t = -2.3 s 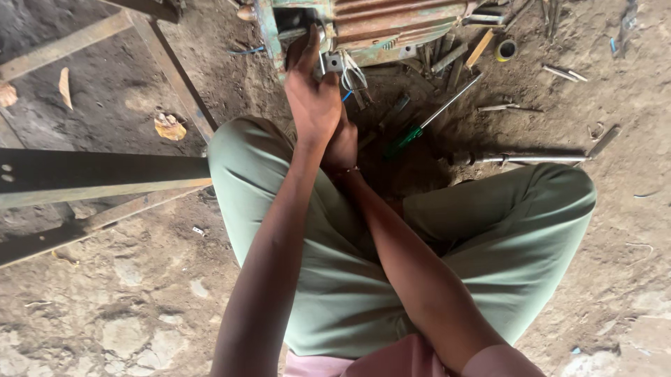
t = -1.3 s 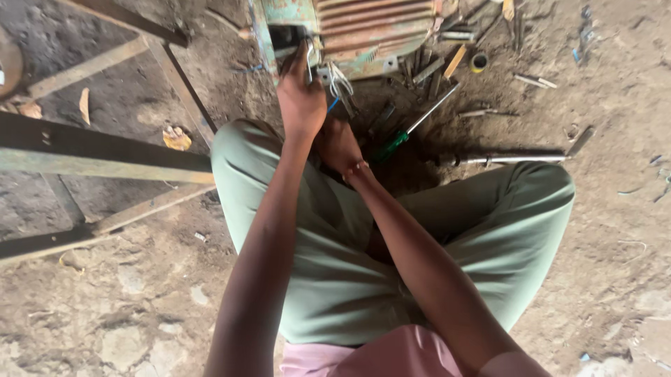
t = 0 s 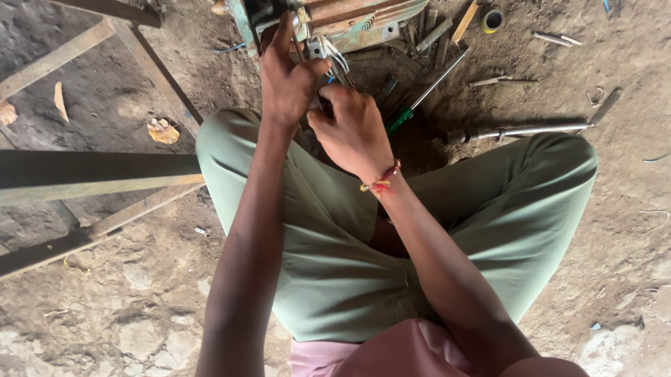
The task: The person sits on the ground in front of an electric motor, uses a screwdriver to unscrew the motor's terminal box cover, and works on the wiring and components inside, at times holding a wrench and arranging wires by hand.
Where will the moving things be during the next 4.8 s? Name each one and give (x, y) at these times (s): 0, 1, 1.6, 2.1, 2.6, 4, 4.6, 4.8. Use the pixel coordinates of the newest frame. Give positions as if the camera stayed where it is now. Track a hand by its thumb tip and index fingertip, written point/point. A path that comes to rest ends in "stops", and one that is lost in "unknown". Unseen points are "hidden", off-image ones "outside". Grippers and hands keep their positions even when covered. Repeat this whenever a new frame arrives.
metal ring wrench: (304, 63) (315, 69) (324, 109) (323, 120) (329, 119) (294, 63) (462, 112) (499, 110)
left hand: (324, 61)/(302, 9) (311, 62)/outside (308, 65)/outside (308, 64)/(282, 1) (308, 66)/(287, 11) (299, 76)/(280, 69) (337, 105)/(319, 99) (341, 107)/(326, 101)
right hand: (316, 113)/(327, 115) (318, 118)/(322, 118) (323, 128)/(323, 121) (323, 127)/(325, 115) (323, 130)/(318, 101) (305, 123)/(309, 96) (465, 139)/(460, 132) (506, 140)/(506, 113)

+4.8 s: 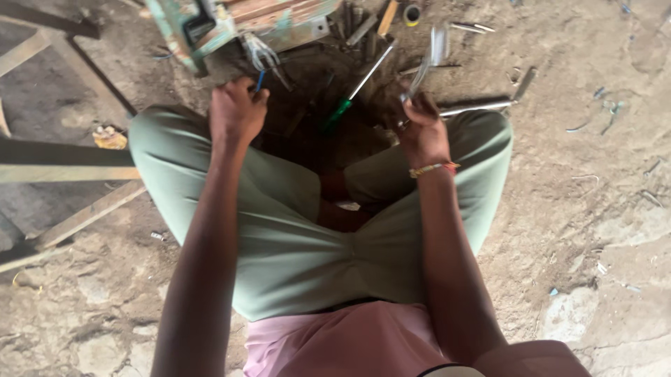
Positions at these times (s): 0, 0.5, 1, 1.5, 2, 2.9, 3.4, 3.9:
metal ring wrench: (415, 86) (395, 111) (386, 87) stops
blue wire: (260, 81) (260, 81) (260, 81) (260, 81) (276, 98) (304, 129) (377, 78) (338, 94)
bundle of white motor wires: (262, 53) (262, 53) (262, 53) (262, 53) (255, 45) (268, 36) hidden hidden
left hand: (266, 91)/(253, 87) (318, 109)/(318, 102) (323, 75)/(322, 67) (338, 125)/(334, 114) (250, 64)/(265, 85) (251, 59)/(244, 42) (270, 46)/(272, 40) (260, 30)/(266, 33)
right hand: (409, 103)/(407, 80) (390, 102)/(392, 94) (387, 95)/(390, 86) (336, 133)/(334, 116) (309, 180)/(319, 153) (348, 142)/(330, 138) (435, 57)/(437, 46) (401, 60)/(394, 43)

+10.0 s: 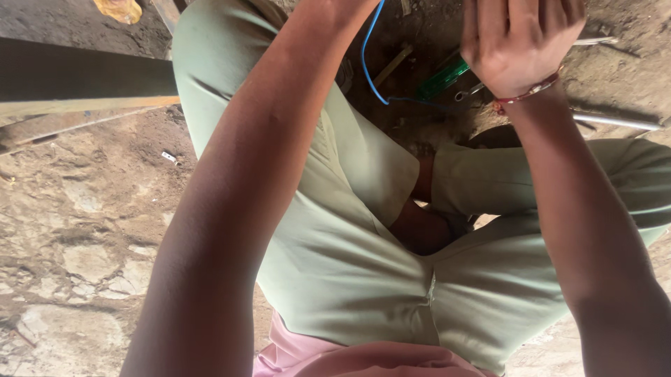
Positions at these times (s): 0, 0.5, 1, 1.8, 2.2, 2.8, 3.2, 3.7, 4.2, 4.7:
blue wire: hidden hidden (362, 63) (361, 73) (363, 76) (360, 77) (358, 79) (364, 78) (363, 80) (366, 85)
right hand: outside/(495, 3) (497, 18)/(488, 28) outside (479, 22)/(488, 1) (464, 1)/(473, 1) (483, 44)/(492, 41) (458, 28)/(467, 9) (466, 39)/(453, 45) (452, 33)/(450, 34) (450, 36)/(454, 30)

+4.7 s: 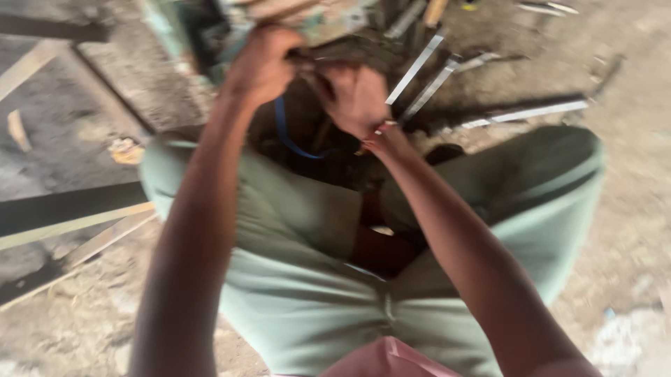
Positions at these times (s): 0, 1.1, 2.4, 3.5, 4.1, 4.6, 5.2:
blue wire: (284, 136) (275, 152) (272, 139) hidden (275, 138) stops
bundle of white motor wires: (304, 61) (280, 57) (277, 48) (272, 44) (265, 39) (266, 36) (273, 45)
left hand: (309, 61)/(307, 54) (283, 78)/(284, 69) (267, 75)/(283, 68) (285, 72)/(278, 71) (279, 68)/(274, 68) (278, 66)/(274, 65) (255, 50)/(263, 54)
right hand: (312, 82)/(316, 78) (332, 70)/(313, 88) (289, 97)/(296, 102) (280, 37)/(280, 34) (276, 47)/(275, 50) (273, 43)/(274, 44) (273, 28)/(272, 28)

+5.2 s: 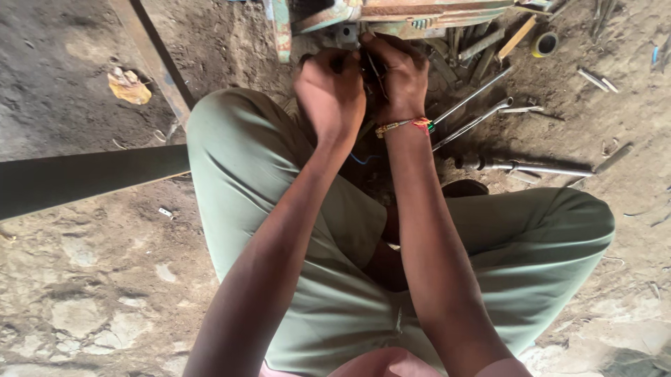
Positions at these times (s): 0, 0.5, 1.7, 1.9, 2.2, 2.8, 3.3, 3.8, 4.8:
blue wire: (358, 159) (358, 159) (358, 159) (358, 159) (358, 159) (359, 162) (357, 145) (350, 143) (355, 95)
bundle of white motor wires: (366, 54) (366, 40) (362, 42) (362, 42) (369, 56) (366, 51) (365, 62) stops
left hand: (349, 55)/(352, 59) (348, 55)/(348, 62) (345, 69)/(349, 70) (348, 67)/(347, 68) (348, 58)/(351, 57) (355, 63)/(353, 61) (338, 78)/(348, 70) (347, 82)/(356, 81) (342, 87)/(349, 79)
right hand: (372, 38)/(367, 35) (365, 45)/(364, 38) (368, 48)/(365, 44) (369, 41)/(367, 35) (381, 43)/(376, 39) (381, 74)/(377, 66) (372, 97)/(379, 86) (374, 81)/(372, 73) (373, 69)/(371, 62)

